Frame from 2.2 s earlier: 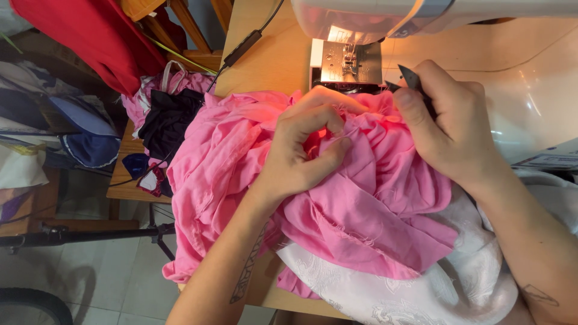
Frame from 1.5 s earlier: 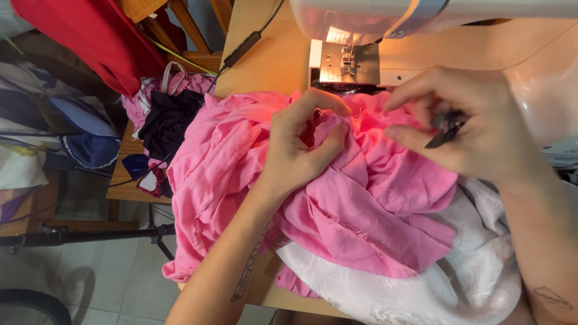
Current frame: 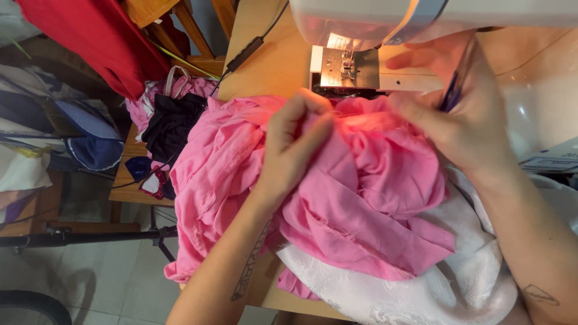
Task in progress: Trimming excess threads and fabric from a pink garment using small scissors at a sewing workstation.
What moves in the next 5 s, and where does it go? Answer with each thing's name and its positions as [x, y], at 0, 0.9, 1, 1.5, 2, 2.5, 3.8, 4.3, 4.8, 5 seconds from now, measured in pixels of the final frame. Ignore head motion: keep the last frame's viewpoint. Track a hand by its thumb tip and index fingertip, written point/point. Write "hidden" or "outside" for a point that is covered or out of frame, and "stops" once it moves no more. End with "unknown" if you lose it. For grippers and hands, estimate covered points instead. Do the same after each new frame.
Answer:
small thread snips with blue handle: [455, 86] [442, 108] [424, 122] [477, 71] [441, 100] [432, 112] [426, 123] [426, 112] [426, 120] [414, 125]
left hand: [330, 118]/[327, 122] [378, 164]/[372, 106] [386, 162]/[328, 150] [370, 153]/[339, 128] [364, 131]/[358, 131] [360, 135]/[348, 123] [353, 140]/[343, 160] [348, 122]/[355, 117] [374, 139]/[351, 136] [386, 155]/[367, 161]
right hand: [388, 97]/[416, 45] [408, 118]/[406, 116] [382, 151]/[396, 125] [429, 93]/[431, 82] [400, 123]/[390, 115] [395, 131]/[366, 121] [378, 134]/[377, 132] [398, 113]/[388, 111] [389, 121]/[384, 117] [378, 128]/[378, 126]

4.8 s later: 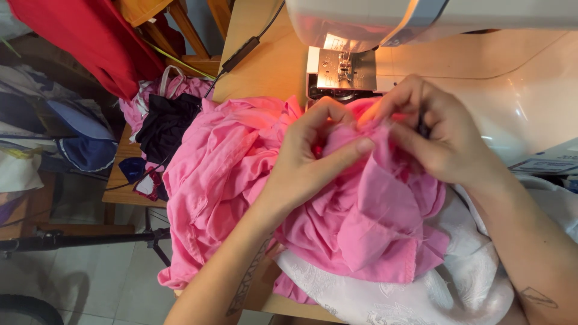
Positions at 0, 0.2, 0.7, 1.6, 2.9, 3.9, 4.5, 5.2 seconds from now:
small thread snips with blue handle: [423, 123] [411, 127] [414, 125] [452, 83] [429, 105] hidden [405, 131] [393, 131]
left hand: [371, 142]/[347, 139] [382, 157]/[363, 163] [386, 162]/[334, 175] [388, 176]/[354, 173] [343, 129]/[350, 123] [345, 120]/[338, 134] [347, 122]/[349, 122] [351, 124]/[350, 129]
right hand: [386, 123]/[381, 119] [375, 130]/[375, 128] [378, 121]/[378, 121] [421, 89]/[414, 83] [378, 111]/[388, 94] [406, 85]/[390, 72] [382, 139]/[362, 121] [384, 128]/[377, 120]

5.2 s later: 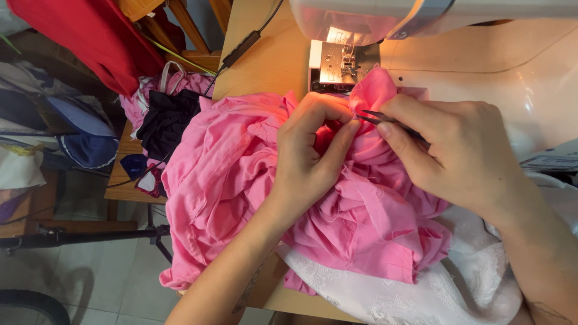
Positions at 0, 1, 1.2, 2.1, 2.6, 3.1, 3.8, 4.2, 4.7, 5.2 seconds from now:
small thread snips with blue handle: [397, 127] [380, 133] [385, 132] [418, 120] [423, 115] [384, 132] [412, 112] [405, 138] [444, 109] [430, 110]
left hand: [354, 121]/[353, 126] [356, 126]/[353, 131] [356, 126]/[355, 130] [330, 123]/[325, 137] [359, 131]/[358, 128] [346, 125]/[348, 124] [349, 128]/[349, 129] [346, 130]/[350, 128] [367, 131]/[363, 125] [342, 131]/[364, 122]
right hand: [388, 125]/[381, 116] [380, 128]/[404, 144] [374, 129]/[402, 142] [398, 117]/[420, 130] [395, 108]/[417, 128] [375, 131]/[394, 134] [380, 110]/[414, 120] [377, 117]/[365, 120] [403, 107]/[396, 108] [387, 113]/[379, 122]

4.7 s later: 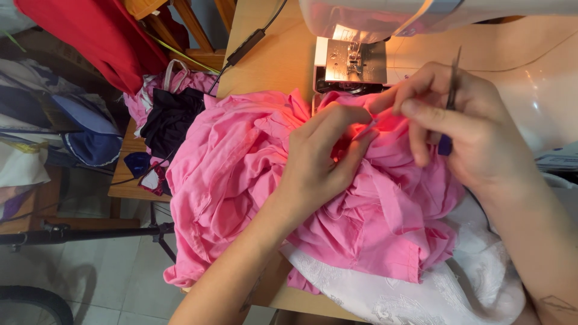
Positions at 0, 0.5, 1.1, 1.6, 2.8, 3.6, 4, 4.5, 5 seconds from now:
small thread snips with blue handle: [450, 108] [435, 109] [411, 121] [386, 116] [401, 109] [398, 112] [398, 103] [434, 80] [418, 117]
left hand: [371, 130]/[367, 124] [345, 130]/[368, 121] [344, 125]/[325, 131] [344, 122]/[335, 130] [345, 139]/[343, 141] [349, 135]/[341, 132] [360, 124]/[358, 127] [354, 120]/[350, 128] [356, 125]/[352, 121]
right hand: [408, 106]/[401, 107] [391, 112]/[383, 121] [370, 118]/[362, 114] [378, 121]/[396, 118] [388, 101]/[400, 115] [385, 105]/[392, 120] [395, 93]/[407, 119] [435, 63]/[434, 89] [375, 132]/[399, 123]

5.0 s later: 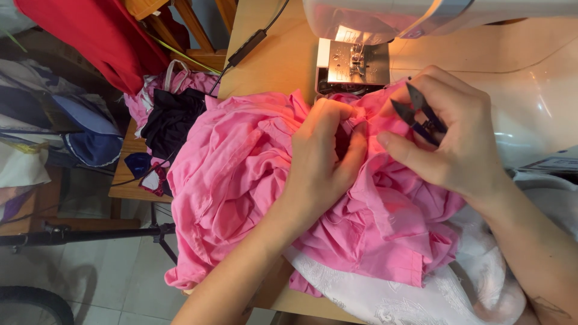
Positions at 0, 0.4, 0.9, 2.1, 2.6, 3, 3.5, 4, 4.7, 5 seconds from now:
small thread snips with blue handle: [423, 119] [443, 110] [437, 114] [434, 123] [413, 135] [441, 109] [472, 113] [470, 115] [467, 124] [469, 124]
left hand: [360, 127]/[357, 122] [364, 129]/[362, 124] [366, 131]/[374, 126] [351, 126]/[351, 133] [361, 150]/[351, 150] [334, 151]/[330, 153] [338, 147]/[311, 145] [315, 143]/[290, 138] [349, 137]/[323, 144] [383, 124]/[363, 106]
right hand: [380, 134]/[403, 125] [395, 114]/[395, 118] [392, 123]/[392, 127] [386, 122]/[378, 129] [398, 128]/[394, 138] [398, 106]/[393, 115] [423, 97]/[416, 107] [434, 83]/[425, 96] [429, 96]/[420, 102] [426, 101]/[417, 105]

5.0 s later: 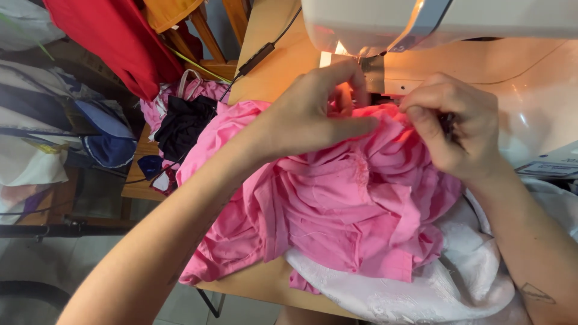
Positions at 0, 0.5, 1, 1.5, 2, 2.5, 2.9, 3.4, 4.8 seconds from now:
small thread snips with blue handle: [448, 125] [412, 144] [449, 137] [488, 96] [433, 131] [439, 137] [448, 148] [478, 124] [468, 105]
left hand: [374, 124]/[356, 109] [362, 122]/[358, 123] [363, 130]/[345, 141] [342, 147]/[313, 148] [289, 114]/[292, 134] [317, 123]/[319, 133] [333, 161]/[310, 156] [353, 122]/[307, 120] [363, 117]/[344, 121]
right hand: [411, 105]/[404, 109] [411, 135]/[394, 127] [389, 126]/[416, 159] [460, 83]/[426, 102] [431, 89]/[415, 65] [444, 81]/[433, 92] [458, 101]/[430, 95] [430, 124]/[434, 131] [425, 110]/[423, 110]

